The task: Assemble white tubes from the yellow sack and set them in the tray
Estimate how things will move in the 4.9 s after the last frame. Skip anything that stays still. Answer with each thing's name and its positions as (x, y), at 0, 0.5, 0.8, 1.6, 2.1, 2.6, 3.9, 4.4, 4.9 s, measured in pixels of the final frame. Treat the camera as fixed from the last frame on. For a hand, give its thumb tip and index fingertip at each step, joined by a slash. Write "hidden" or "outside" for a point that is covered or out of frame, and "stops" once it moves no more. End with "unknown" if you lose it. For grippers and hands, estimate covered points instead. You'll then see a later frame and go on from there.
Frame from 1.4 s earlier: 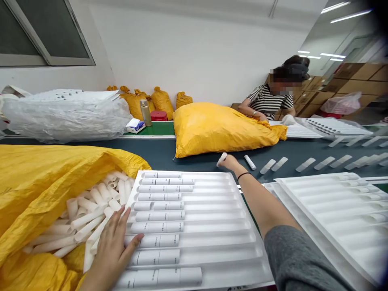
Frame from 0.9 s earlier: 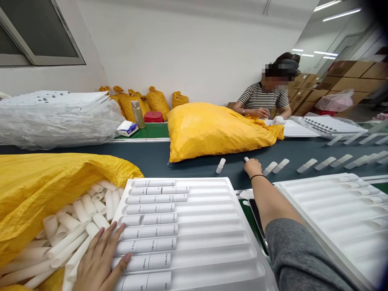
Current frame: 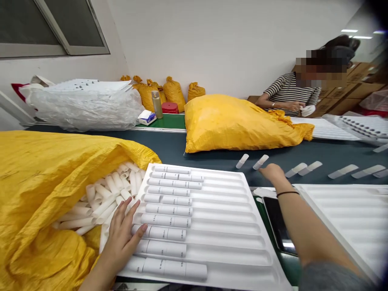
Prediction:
white plastic tube: hidden (105, 237) (71, 257) (118, 265) (129, 255) (154, 256) (233, 197) stops
white plastic tube: hidden hidden hidden hidden hidden hidden (101, 215) outside hidden
white printed cap: (197, 179) (197, 179) (196, 178) (171, 228) (175, 226) (179, 233) hidden hidden hidden
white printed cap: hidden hidden hidden hidden hidden (189, 194) (192, 188) (159, 231) (141, 256)
left hand: (139, 223)/(137, 203) (120, 226)/(121, 220) (111, 231)/(112, 219) (142, 250)/(146, 227) (141, 248)/(146, 229) (159, 251)/(164, 229) (116, 207)/(90, 198) (126, 233)/(123, 222) (142, 244)/(147, 221)
right hand: (257, 167)/(261, 169) (202, 179)/(199, 180) (196, 184)/(193, 178) (184, 232)/(165, 230) (182, 234)/(170, 221) (179, 238)/(174, 225) (198, 189)/(194, 183) (176, 220)/(173, 211) (178, 234)/(162, 229)

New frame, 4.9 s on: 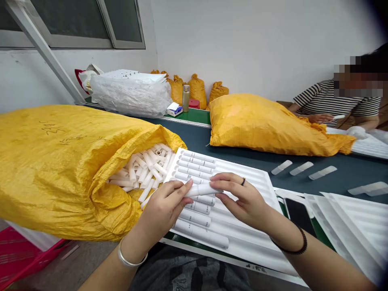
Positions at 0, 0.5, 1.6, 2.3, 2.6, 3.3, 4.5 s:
white plastic tube: (192, 191) (192, 190) (275, 164) (310, 166) stops
white plastic tube: hidden hidden (162, 182) (179, 186) (201, 201) (196, 195) (274, 164)
white printed cap: (218, 240) (218, 240) (218, 240) (223, 236) (216, 201) (222, 195) hidden
left hand: (187, 198)/(196, 180) (182, 196)/(186, 183) (161, 190)/(158, 184) (175, 196)/(179, 185) (197, 213)/(204, 192) (184, 202)/(188, 189) (151, 189)/(151, 187)
right hand: (219, 195)/(210, 186) (222, 190)/(217, 179) (271, 172)/(275, 175) (231, 241)/(224, 235) (223, 207)/(216, 196) (226, 200)/(220, 188) (269, 167)/(273, 169)

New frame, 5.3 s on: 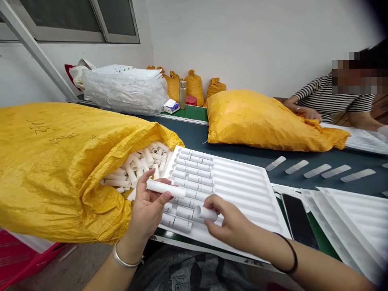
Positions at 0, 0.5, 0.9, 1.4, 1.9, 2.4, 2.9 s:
white plastic tube: (166, 188) hidden hidden (275, 152) (277, 156) (283, 166) (283, 166)
white plastic tube: hidden hidden hidden hidden (142, 190) (158, 184) (177, 191)
white printed cap: (207, 213) (210, 192) (208, 198) hidden hidden hidden hidden
white printed cap: hidden hidden hidden (200, 218) (200, 218) (203, 215) (204, 185)
left hand: (170, 192)/(157, 172) (183, 205)/(184, 192) (187, 210)/(195, 195) (143, 182)/(140, 179) (145, 191)/(142, 190) (165, 188)/(156, 173) (176, 195)/(173, 187)
right hand: (207, 223)/(203, 214) (218, 197)/(210, 186) (213, 198)/(208, 194) (263, 156)/(266, 155) unknown

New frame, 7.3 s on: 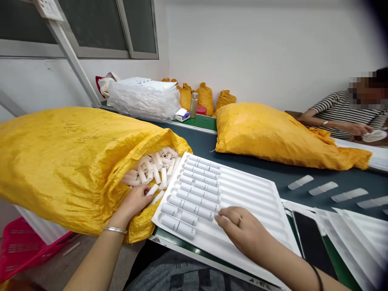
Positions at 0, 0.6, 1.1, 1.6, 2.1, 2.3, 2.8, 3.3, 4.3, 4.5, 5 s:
white plastic tube: (152, 191) (180, 187) (186, 190) (197, 198) (202, 203) (211, 212) (292, 169) (314, 173) stops
white printed cap: (206, 214) (209, 207) (216, 192) (218, 196) (221, 204) (225, 213) hidden hidden hidden hidden hidden
white printed cap: hidden hidden hidden hidden hidden hidden (209, 208) (209, 208) (213, 196) (218, 192) (212, 205)
left hand: (154, 195)/(152, 193) (180, 194)/(182, 183) (186, 197)/(187, 188) (198, 206)/(203, 193) (199, 211)/(203, 180) (207, 221)/(218, 191) unknown
right hand: (221, 223)/(217, 221) (215, 207)/(214, 206) (220, 200)/(212, 188) (225, 201)/(218, 189) (227, 210)/(218, 195) (228, 216)/(220, 203) (275, 177)/(279, 179) (291, 189)/(300, 195) (217, 196)/(211, 190) (222, 197)/(215, 187) (216, 212)/(209, 200)

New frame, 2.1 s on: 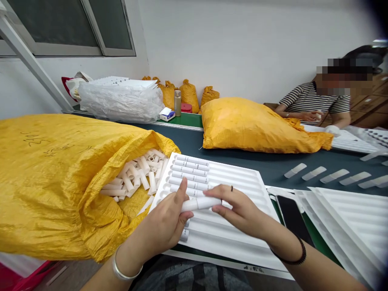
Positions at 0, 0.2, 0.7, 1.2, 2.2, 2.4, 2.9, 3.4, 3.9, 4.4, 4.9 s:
white plastic tube: (190, 205) (199, 213) (269, 160) (286, 163) stops
white plastic tube: hidden hidden hidden hidden hidden hidden hidden (266, 164) (281, 165) stops
white plastic tube: hidden hidden hidden hidden hidden hidden hidden (150, 199) (153, 181) (172, 187) (170, 187)
white printed cap: (209, 202) (214, 211) hidden hidden hidden hidden hidden hidden hidden hidden hidden
white printed cap: hidden hidden (202, 205) (202, 205) (203, 193) (207, 189) (203, 203) hidden hidden hidden hidden
left hand: (188, 213)/(188, 182) (197, 221)/(204, 191) unknown
right hand: (215, 208)/(205, 193) (217, 212)/(208, 201) (258, 166)/(262, 168) (273, 176)/(281, 180) (204, 195)/(199, 189) (209, 195)/(202, 186) (204, 211)/(197, 200) (258, 164)/(262, 165) (232, 178)/(226, 180) (204, 195)/(200, 187) (214, 196)/(206, 187)

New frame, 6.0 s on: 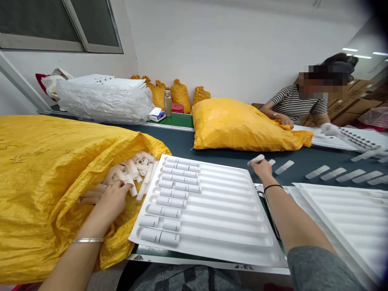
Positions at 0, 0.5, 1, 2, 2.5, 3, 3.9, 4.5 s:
white plastic tube: (256, 160) (264, 166) stops
white plastic tube: (123, 183) (135, 181) (137, 200) (161, 201) (171, 205) (252, 163) (252, 167) (252, 167)
white plastic tube: hidden hidden hidden hidden (133, 195) (135, 192) (148, 192) (161, 200)
white printed cap: (194, 188) (194, 188) (189, 189) (196, 198) (196, 206) hidden hidden hidden
white printed cap: hidden hidden hidden hidden hidden (192, 181) (189, 178) (185, 193)
left hand: (123, 190)/(132, 186) (136, 185)/(139, 180) (157, 204)/(161, 190) (170, 211)/(176, 196) (178, 218)/(184, 203) (134, 196)/(130, 190) (151, 197)/(152, 188) (163, 207)/(169, 194)
right hand: (250, 163)/(251, 162) (226, 172)/(223, 174) (193, 193)/(190, 187) (201, 205)/(193, 190) (197, 216)/(188, 200) (246, 162)/(249, 163) (191, 183)/(188, 178) (193, 195)/(181, 188)

